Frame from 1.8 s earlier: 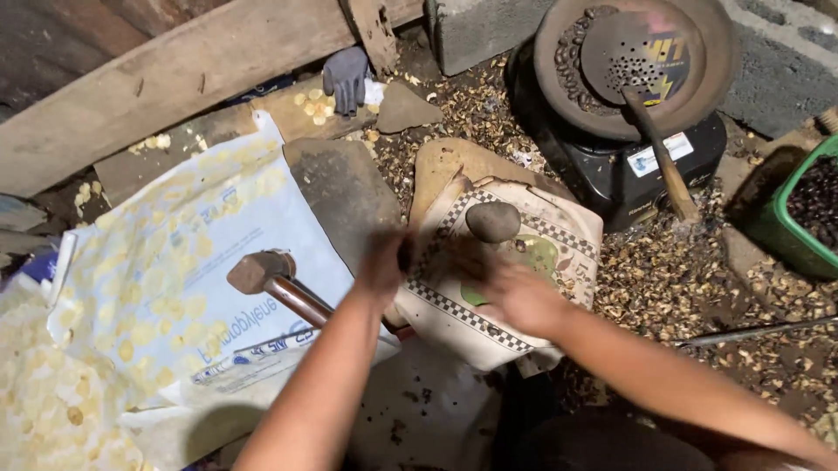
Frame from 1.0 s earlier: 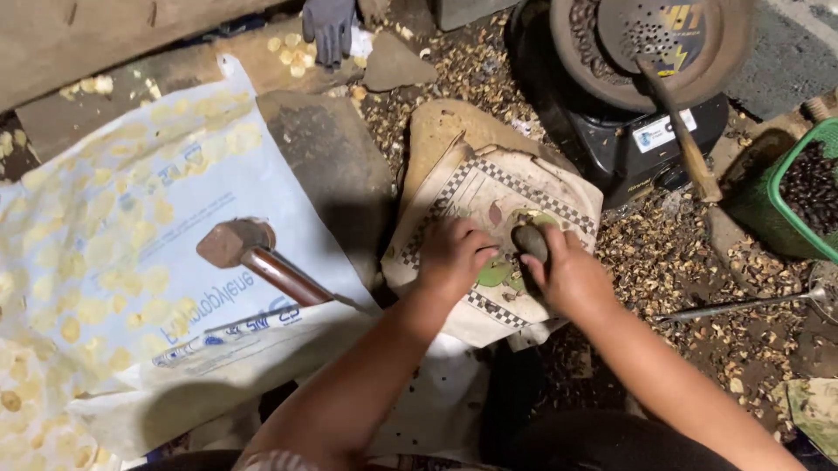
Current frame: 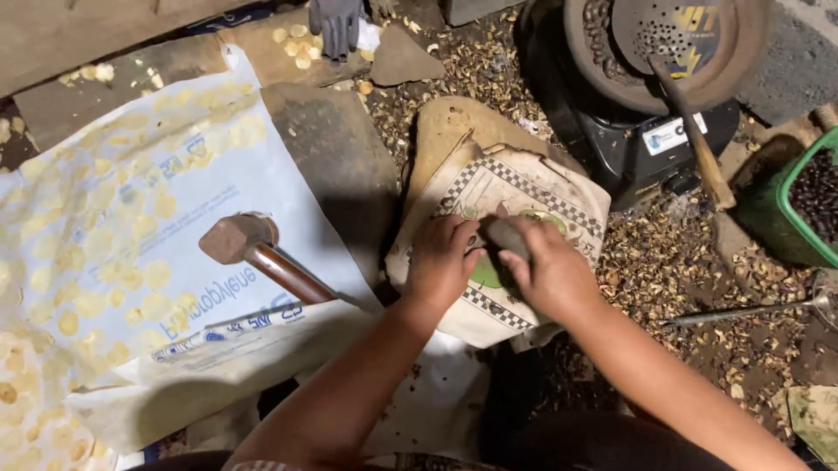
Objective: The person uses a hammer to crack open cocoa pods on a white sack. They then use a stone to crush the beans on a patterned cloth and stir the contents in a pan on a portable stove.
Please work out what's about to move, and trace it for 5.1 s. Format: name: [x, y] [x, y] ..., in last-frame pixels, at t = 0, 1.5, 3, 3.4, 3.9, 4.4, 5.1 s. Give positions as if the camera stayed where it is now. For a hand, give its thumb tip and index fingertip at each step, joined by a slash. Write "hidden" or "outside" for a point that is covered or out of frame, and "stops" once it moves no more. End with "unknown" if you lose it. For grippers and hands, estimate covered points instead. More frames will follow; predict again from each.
round grey stone: [508, 237] [492, 231] [544, 228] stops
left hand: [482, 252]/[480, 225] [474, 240]/[462, 229] [460, 229]/[460, 216] [467, 230]/[473, 218] [456, 239]/[454, 231] [441, 232]/[440, 228] [433, 222]/[440, 228]
right hand: [506, 258]/[513, 219] [496, 251]/[500, 216] [489, 246]/[484, 235] [588, 134]/[575, 127] [496, 271]/[497, 268] [498, 247]/[497, 238] [478, 261]/[475, 251]

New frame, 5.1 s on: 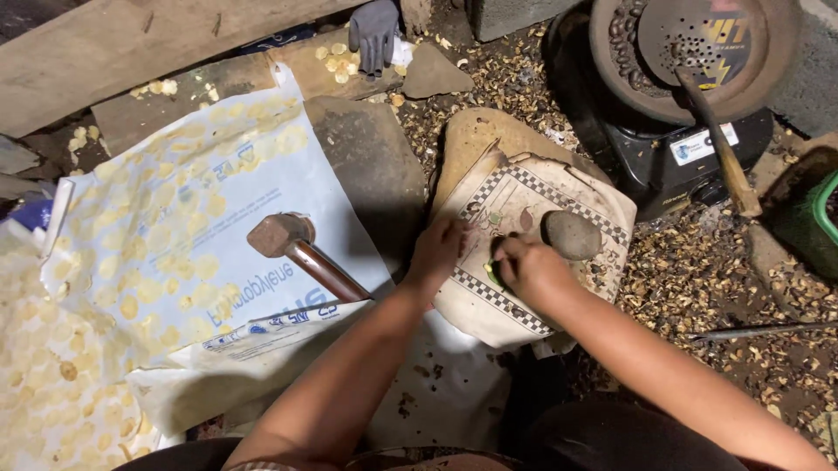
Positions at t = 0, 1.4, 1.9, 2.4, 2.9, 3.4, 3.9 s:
hammer with brown handle: [301, 251] [322, 219] [305, 159] [281, 152] [269, 169] [255, 173] [236, 180]
white-blue printed plastic sack: [209, 229] [231, 241] stops
left hand: [461, 226]/[467, 232] [294, 176]/[296, 167] [276, 180]/[271, 172] [272, 179]/[265, 177] [250, 195]/[243, 192] [246, 195]/[239, 192] [222, 207]/[218, 207]
right hand: [504, 264]/[501, 254] [316, 233]/[353, 226] [310, 174]/[341, 163] [290, 169]/[322, 163] [284, 182]/[315, 172] [277, 190]/[307, 175] [264, 193]/[284, 178]

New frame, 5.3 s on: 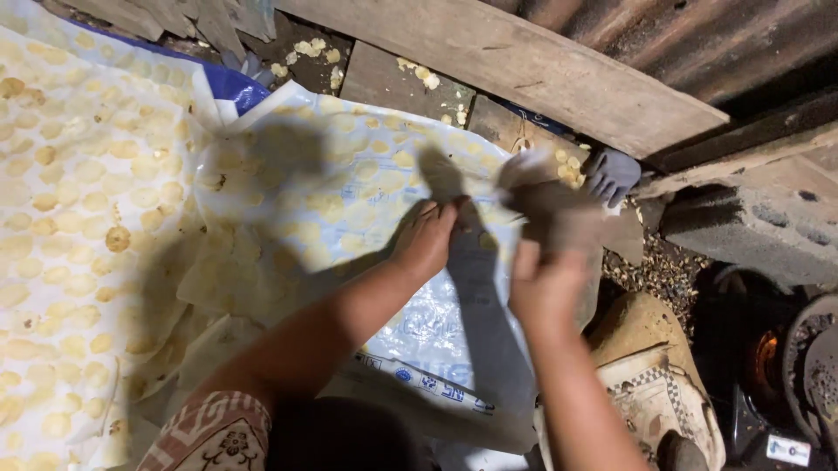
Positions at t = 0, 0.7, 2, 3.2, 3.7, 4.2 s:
hammer with brown handle: [553, 229] [481, 233] [533, 322] stops
white-blue printed plastic sack: [367, 242] outside stops
left hand: [454, 230]/[453, 204] [407, 239]/[388, 198] [547, 366]/[573, 335] [497, 422]/[511, 404] [502, 438]/[515, 407] [484, 409]/[497, 392]
right hand: [531, 240]/[541, 217] [473, 243]/[498, 241] outside outside outside outside

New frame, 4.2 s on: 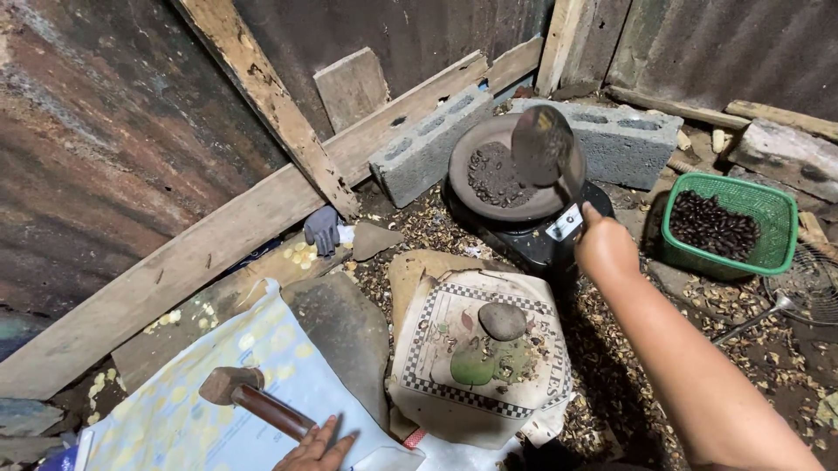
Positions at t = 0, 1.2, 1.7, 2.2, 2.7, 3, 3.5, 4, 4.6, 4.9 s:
perforated metal skimmer with wooden handle: [558, 175] [537, 181] [560, 179] [525, 186] [520, 187] [524, 187] [533, 184] [518, 198] [574, 160] [522, 200]
left hand: [343, 461]/[353, 436] [347, 465]/[357, 438] [351, 470]/[360, 438] [352, 468]/[359, 437] outside/[362, 440] outside/[362, 443] [400, 405]/[415, 375] [427, 235]/[445, 238] [439, 315]/[443, 317] [469, 348]/[463, 339]
right hand: [589, 235]/[590, 207] [581, 232]/[574, 222] [595, 232]/[594, 220] [578, 237]/[581, 232] [576, 237]/[576, 232] [579, 236]/[581, 232] [586, 239]/[591, 234] [591, 257]/[593, 247] [605, 213]/[621, 199] [569, 231]/[570, 227]

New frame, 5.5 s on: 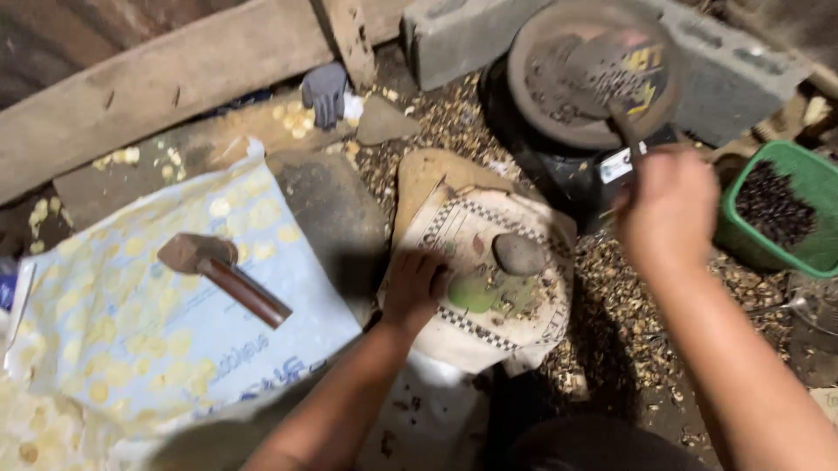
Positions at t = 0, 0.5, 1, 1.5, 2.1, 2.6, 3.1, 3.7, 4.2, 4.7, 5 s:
round grey stone: [519, 254] [518, 260] [504, 268] [495, 272] [489, 258] [488, 275] [475, 251] [484, 266] [479, 254] [479, 258] [468, 256]
left hand: [449, 273]/[444, 266] [470, 285]/[463, 274] [456, 272]/[457, 264] [466, 275]/[462, 266] [444, 267]/[447, 258] [462, 272]/[454, 256] [440, 275]/[446, 266] [457, 274]/[450, 266] [435, 274]/[439, 261] [455, 272]/[450, 263] [426, 273]/[431, 260]
right hand: [656, 161]/[632, 182] [512, 300]/[510, 274] [500, 283]/[505, 251] [488, 283]/[494, 253] [482, 266]/[487, 239] [484, 288]/[486, 261] [471, 262]/[471, 232] [479, 283]/[477, 251] [472, 265]/[476, 237] [478, 275]/[478, 243] [467, 268]/[467, 236]

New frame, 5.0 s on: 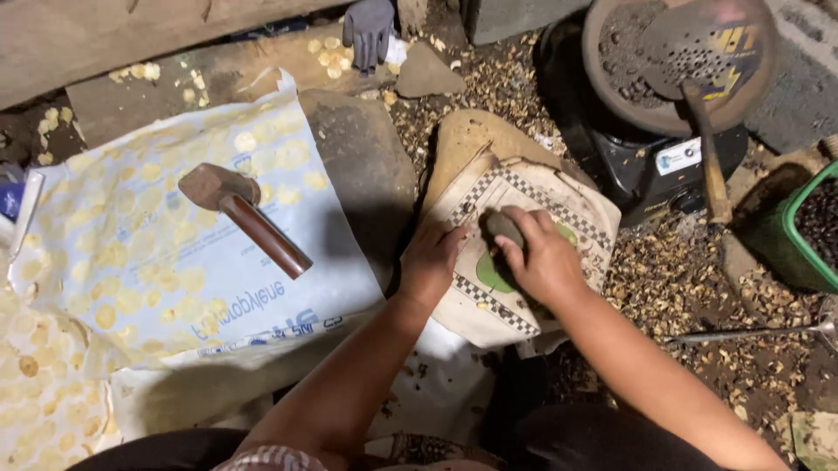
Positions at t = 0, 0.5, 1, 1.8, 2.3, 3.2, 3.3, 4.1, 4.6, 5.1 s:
round grey stone: [503, 229] [512, 241] [500, 222] [481, 233] [496, 231] [526, 215] [523, 219] [571, 234] stops
perforated metal skimmer with wooden handle: [690, 89] [690, 89] [690, 89] [690, 89] [690, 89] [690, 89] [690, 89] [690, 89] [746, 89] [645, 91]
left hand: [459, 240]/[467, 228] [484, 242]/[481, 233] [458, 240]/[455, 231] [459, 247]/[453, 214] [460, 237]/[468, 224] [323, 175]/[316, 160] [320, 178]/[318, 169] [481, 267]/[480, 250] [487, 307]/[482, 301] [453, 271]/[457, 272]
right hand: [504, 241]/[509, 208] [510, 258]/[512, 226] [496, 231]/[498, 203] [483, 251]/[477, 221] [490, 249]/[494, 220] [521, 227]/[530, 203] [519, 233]/[530, 208] [762, 210]/[710, 203] [787, 174]/[781, 153] [705, 164]/[701, 166]

